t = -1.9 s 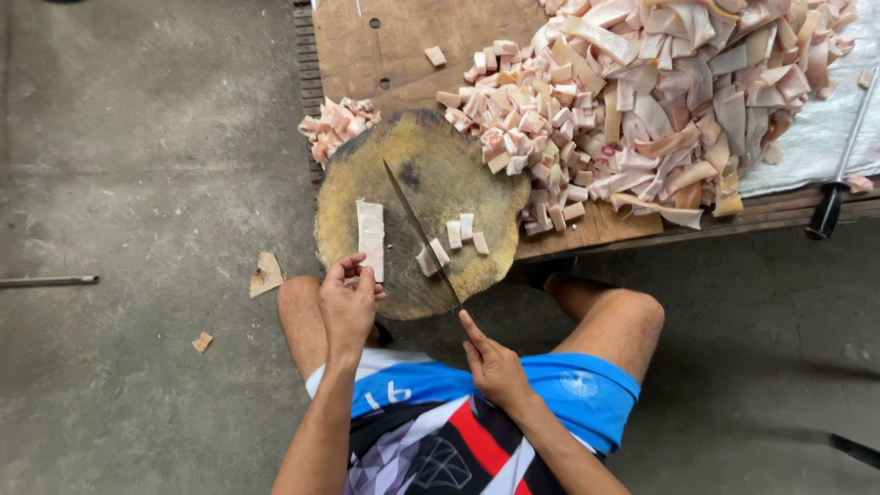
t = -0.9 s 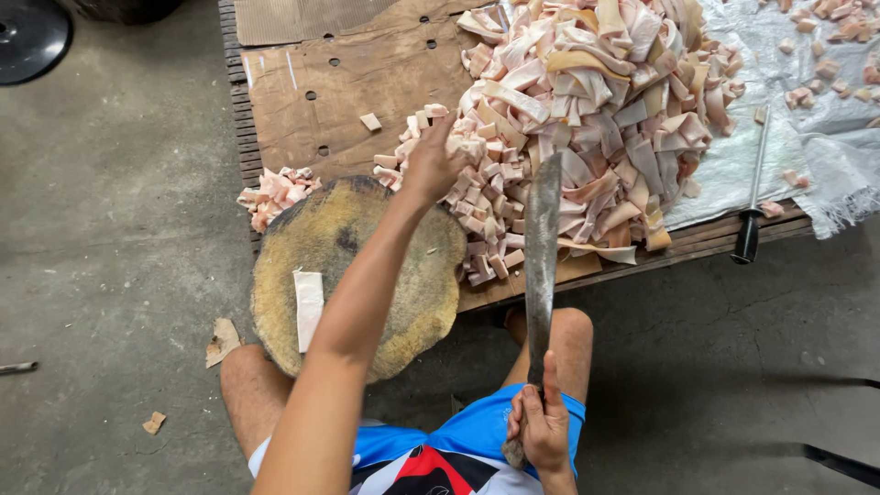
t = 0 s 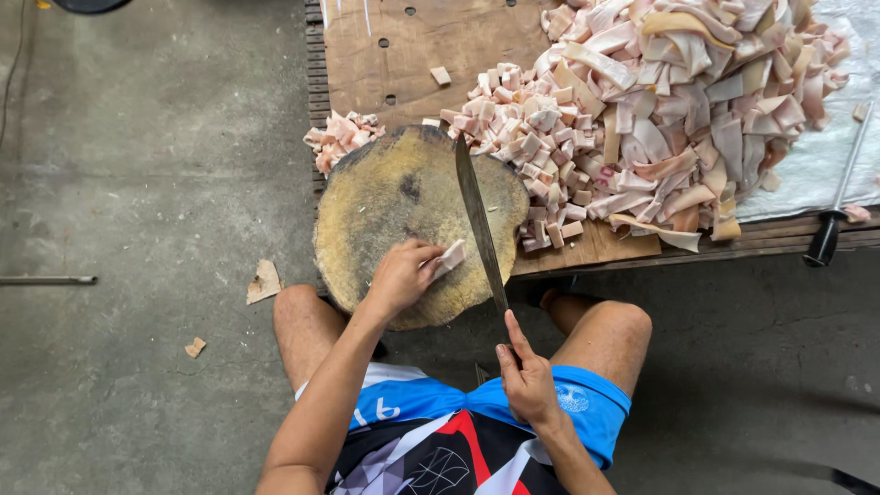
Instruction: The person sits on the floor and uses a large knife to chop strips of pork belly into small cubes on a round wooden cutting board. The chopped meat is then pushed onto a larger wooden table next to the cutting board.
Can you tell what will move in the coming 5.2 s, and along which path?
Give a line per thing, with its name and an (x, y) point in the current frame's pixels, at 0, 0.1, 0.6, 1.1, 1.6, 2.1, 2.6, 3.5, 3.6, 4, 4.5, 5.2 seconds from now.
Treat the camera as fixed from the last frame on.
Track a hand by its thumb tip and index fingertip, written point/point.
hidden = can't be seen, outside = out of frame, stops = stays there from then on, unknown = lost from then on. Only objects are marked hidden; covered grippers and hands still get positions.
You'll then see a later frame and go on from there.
large knife: (490, 258) (480, 256) (496, 224) (474, 249) (458, 270) (446, 260) (476, 206) (587, 253) (598, 259) (646, 270) (634, 261) (611, 243)
flat white pork strip: (440, 264) (439, 260) (435, 250) (431, 258) (440, 262) (433, 264) (430, 256) (509, 215) hidden hidden hidden hidden
bunch of pork strips: hidden hidden hidden hidden hidden hidden hidden hidden hidden (715, 13) (718, 32) outside
left hand: (442, 263)/(442, 247) (441, 263)/(436, 242) (411, 275)/(403, 265) (404, 268)/(402, 262) (411, 269)/(413, 266) (412, 271)/(411, 266) (391, 267)/(393, 258) (517, 221)/(494, 183) (533, 181)/(516, 149) (654, 137)/(718, 48) (678, 72)/(718, 64) (622, 5)/outside
right hand: (500, 351)/(510, 312) (496, 350)/(503, 312) (516, 354)/(531, 310) (504, 338)/(508, 296) (478, 343)/(479, 303) (476, 358)/(481, 324) (503, 365)/(523, 335) (562, 344)/(592, 311) (571, 341)/(600, 312) (615, 325)/(643, 307) (599, 315)/(626, 299) (588, 312)/(616, 286)

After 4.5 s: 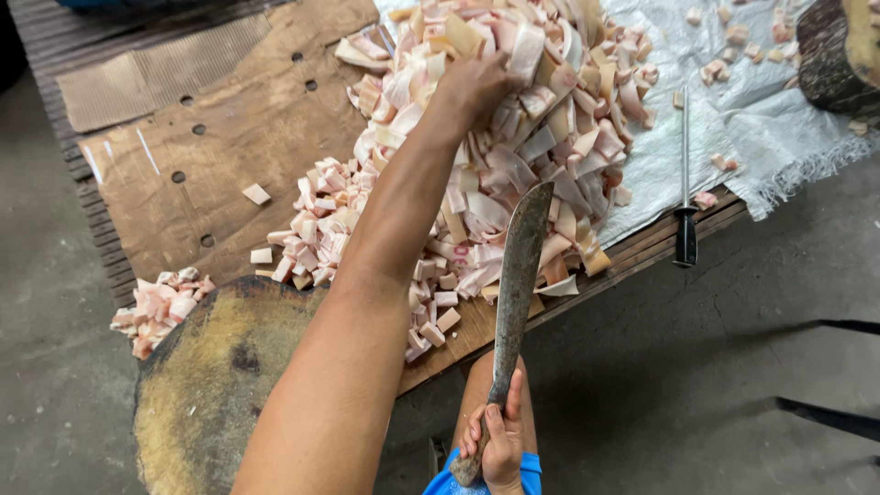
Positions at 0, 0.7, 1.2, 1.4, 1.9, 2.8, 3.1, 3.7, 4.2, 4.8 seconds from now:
large knife: (512, 327) (478, 329) (382, 424) (382, 426) (382, 420) (385, 416) (386, 421) (399, 417) (400, 409) (399, 425)
bunch of pork strips: (506, 58) (234, 227) (202, 477) outside outside outside outside outside stops
pink-marked pork strip: hidden hidden hidden hidden hidden (306, 393) (316, 383) (327, 381) (332, 370) (323, 364)
left hand: (486, 104)/(522, 86) (294, 200)/(269, 139) (238, 408)/(164, 384) (187, 425)/(127, 403) (215, 389)/(204, 384) (278, 428)/(248, 382) (271, 393)/(264, 375) (336, 390)/(290, 390) (344, 396)/(312, 386) (328, 390)/(327, 380)
right hand: (492, 408)/(517, 372) (478, 416)/(499, 372) outside/(415, 441) outside/(413, 443) (412, 487)/(409, 436) (416, 483)/(411, 435) (415, 488)/(410, 439) (423, 494)/(424, 440) (424, 491)/(426, 436) outside/(426, 443)

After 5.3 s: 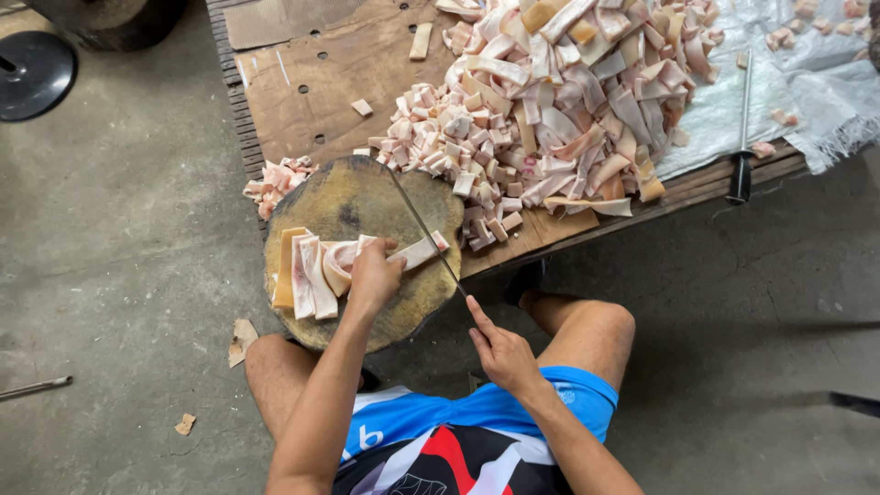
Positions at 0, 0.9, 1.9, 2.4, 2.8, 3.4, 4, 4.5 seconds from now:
large knife: (454, 278) (457, 215) (442, 271) (433, 276) (513, 243) (463, 276) (463, 267) (433, 269)
pink-marked pork strip: (418, 253) (422, 245) (424, 258) (420, 256) (456, 227) hidden hidden hidden
pale pork strip with tan skin: (364, 247) (364, 247) (364, 247) (364, 247) (364, 247) (375, 247) (380, 241) (399, 255)
left hand: (403, 258)/(393, 243) (400, 258)/(398, 250) (406, 258)/(404, 251) (405, 262)/(402, 262) (462, 232)/(445, 202) (378, 268)/(369, 248) (394, 245)/(394, 235) (400, 260)/(404, 243)
right hand: (472, 333)/(471, 295) (494, 327)/(497, 285) (466, 332)/(463, 294) (464, 344)/(461, 306) (518, 332)/(531, 292) (484, 335)/(484, 300) (479, 327)/(481, 290) (467, 337)/(460, 301)

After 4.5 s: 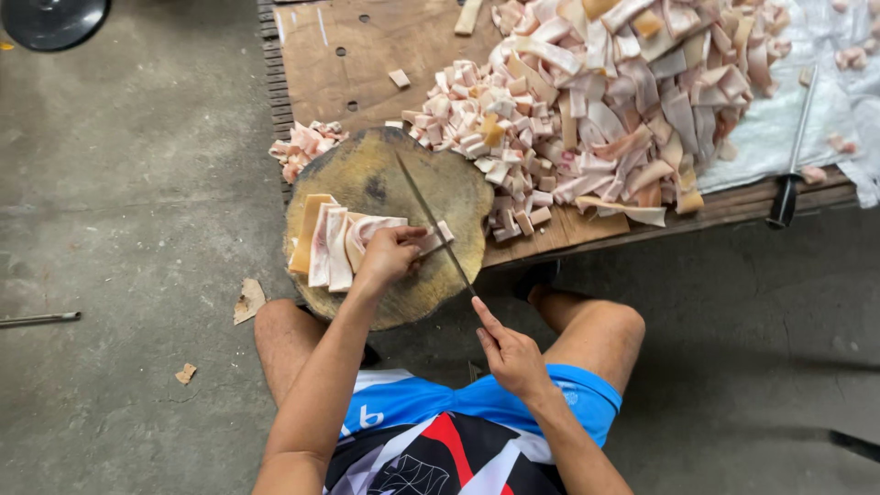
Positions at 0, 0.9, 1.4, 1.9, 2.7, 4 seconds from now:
large knife: (454, 258) (481, 256) (469, 261) (453, 266) (464, 259) (483, 287)
pale pork strip with tan skin: (428, 241) (429, 259) (434, 251) (439, 248) (437, 237) hidden
curled pork strip: (370, 231) (370, 231) (370, 231) (370, 231) (370, 231) (387, 216)
left hand: (418, 245)/(424, 229) (410, 257)/(414, 249) (416, 253)/(416, 245) (420, 257)/(419, 249) (438, 268)/(417, 241) (390, 219)/(394, 215)
right hand: (481, 331)/(478, 294) (501, 330)/(504, 289) (490, 337)/(492, 299) (479, 344)/(478, 308) (491, 347)/(496, 308) (496, 344)/(503, 307)

